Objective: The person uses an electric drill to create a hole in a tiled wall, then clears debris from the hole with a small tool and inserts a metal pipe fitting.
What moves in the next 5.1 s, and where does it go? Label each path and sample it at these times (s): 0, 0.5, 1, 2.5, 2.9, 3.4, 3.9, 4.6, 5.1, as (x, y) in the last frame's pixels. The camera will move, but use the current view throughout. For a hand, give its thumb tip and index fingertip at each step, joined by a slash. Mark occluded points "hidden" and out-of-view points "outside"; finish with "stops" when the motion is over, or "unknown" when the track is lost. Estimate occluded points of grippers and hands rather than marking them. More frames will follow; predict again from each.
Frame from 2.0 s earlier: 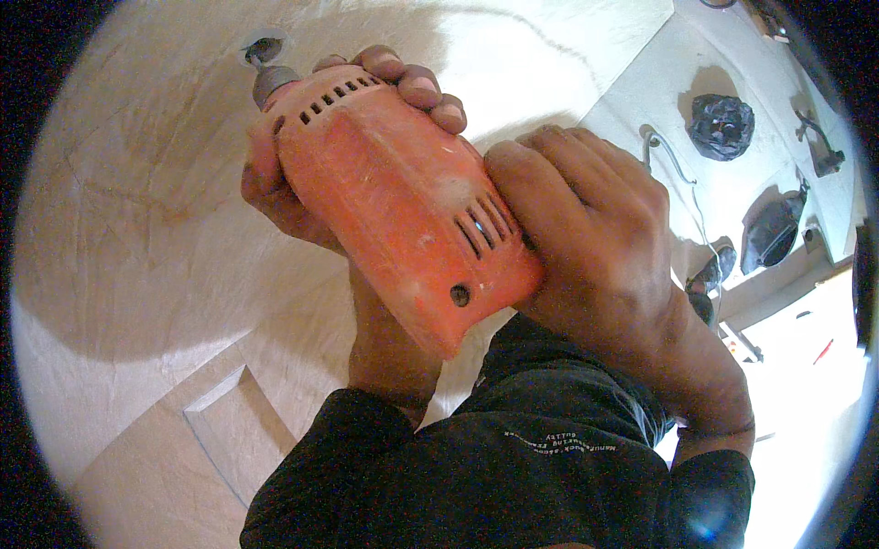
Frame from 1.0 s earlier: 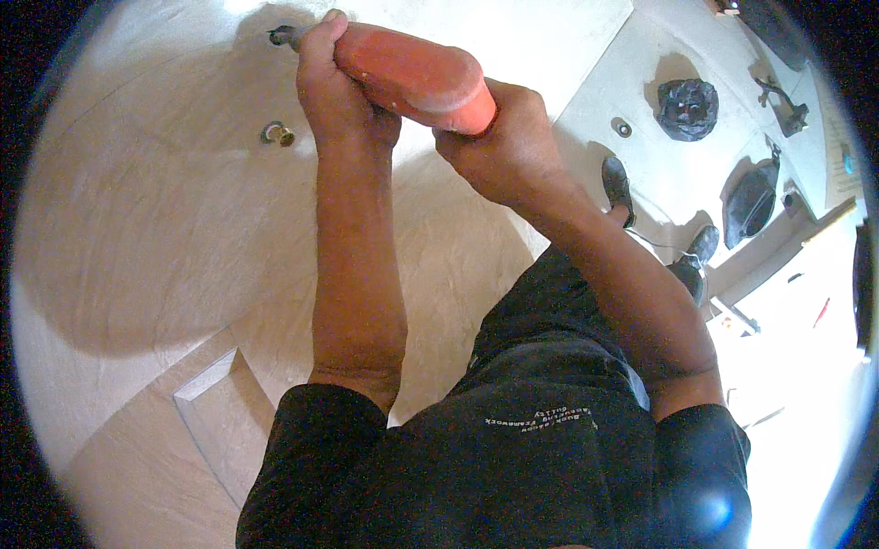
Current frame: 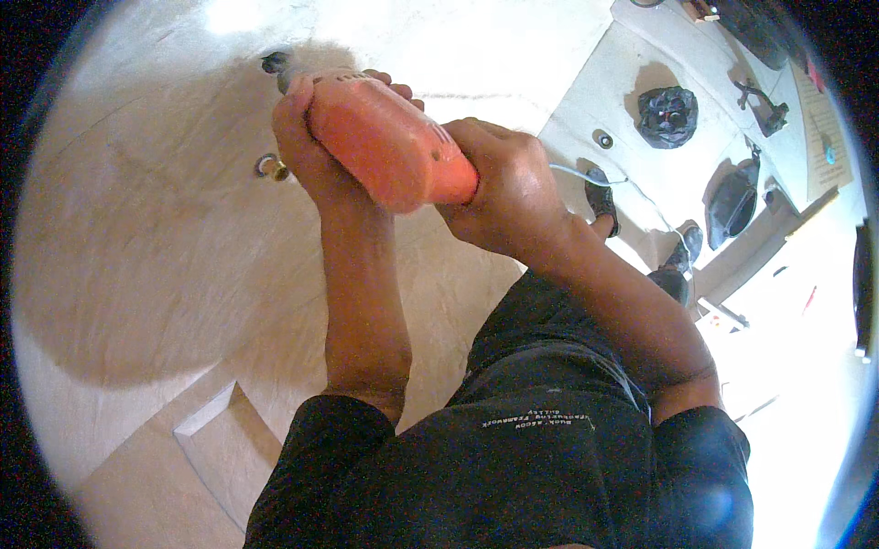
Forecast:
orange electric drill: (378, 140) (358, 149) (409, 94) (764, 266) (772, 272) (779, 345) (751, 395) (773, 323) (770, 317)
left hand: (291, 87)/(356, 71) (275, 100)/(335, 77) (307, 55)/(343, 52) (269, 106)/(254, 72) (286, 114)/(274, 77) (514, 215)/(499, 213) (580, 296)/(563, 235) (584, 252)/(579, 194) (585, 275)/(578, 216)
right hand: (441, 179)/(434, 144) (442, 186)/(437, 152) (472, 142)/(466, 100) (743, 301)/(738, 297) (742, 301)/(743, 301) (749, 352)/(750, 347) (734, 383)/(731, 376) (757, 320)/(758, 313) (755, 315)/(756, 306)

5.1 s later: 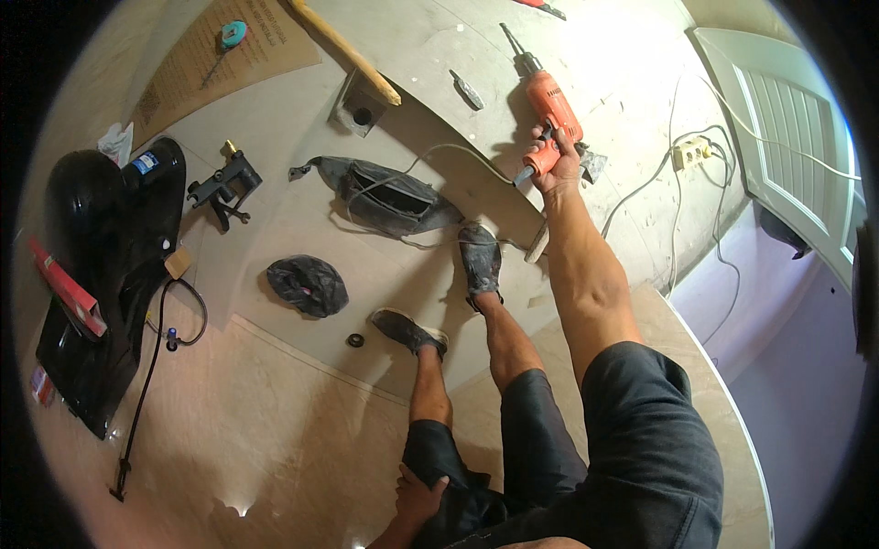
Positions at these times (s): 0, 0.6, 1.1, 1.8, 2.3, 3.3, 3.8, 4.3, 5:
left hand: (447, 480)/(397, 468) (432, 479)/(412, 470) (327, 521)/(325, 516) outside outside (387, 490)/(395, 467) (324, 446)/(329, 444) (372, 324)/(374, 329) (317, 285)/(285, 296)
right hand: (559, 127)/(544, 121) (558, 280)/(557, 283) (529, 290)/(526, 276) (498, 310)/(515, 286) (505, 287)/(528, 254) (527, 428)/(533, 397) (495, 461)/(518, 410) (506, 423)/(502, 382) (485, 412)/(483, 374)

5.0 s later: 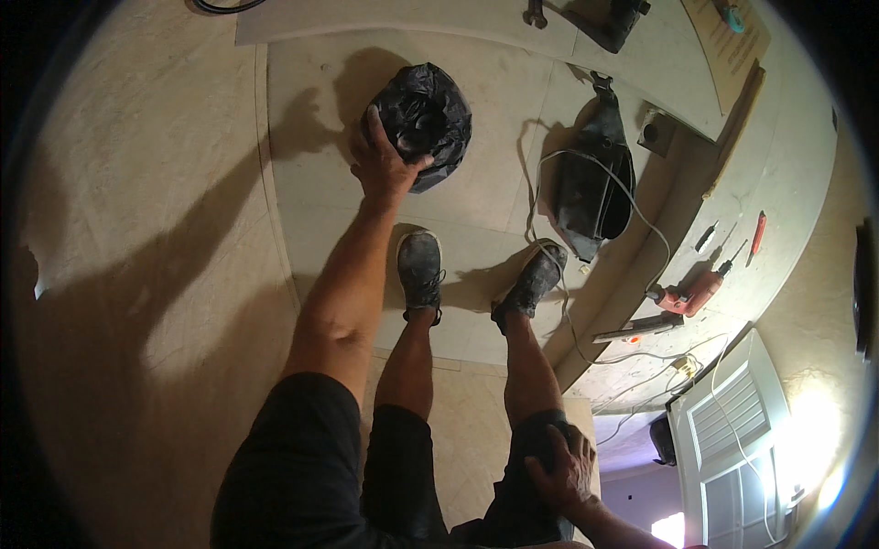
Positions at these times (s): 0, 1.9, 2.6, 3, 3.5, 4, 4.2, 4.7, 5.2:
black plastic bag: (422, 124) outside stops
small round chrome flange: hidden hidden (145, 532) (148, 541) outside outside outside outside hidden
left hand: (422, 146)/(375, 108) (345, 506)/(333, 497) outside/(144, 540) outside outside outside outside outside (290, 467)/(297, 469)
right hand: (533, 451)/(554, 416) (616, 428)/(610, 430) (682, 442)/(694, 430) (672, 465)/(675, 456) (596, 478)/(604, 452) (633, 392)/(634, 379) (617, 413)/(618, 406) (624, 474)/(621, 450) (614, 489)/(614, 479)

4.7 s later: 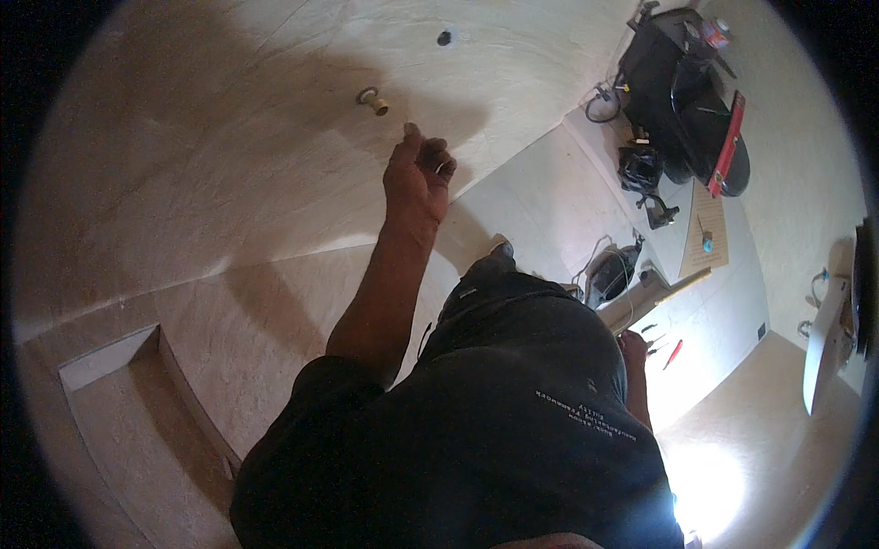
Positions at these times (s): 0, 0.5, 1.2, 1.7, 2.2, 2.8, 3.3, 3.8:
left hand: (408, 130)/(420, 132) (442, 248)/(439, 254) (479, 216)/(473, 203) (473, 213)/(473, 219) (488, 191)/(489, 195) (497, 223)/(493, 227) (479, 249)/(477, 255) (462, 288)/(466, 293)
right hand: (626, 332)/(621, 330) (617, 350)/(615, 349) (588, 360)/(589, 359) (584, 360)/(581, 363) (600, 334)/(601, 334) (624, 231)/(621, 232) (623, 228)/(621, 231) (636, 232)/(639, 226)

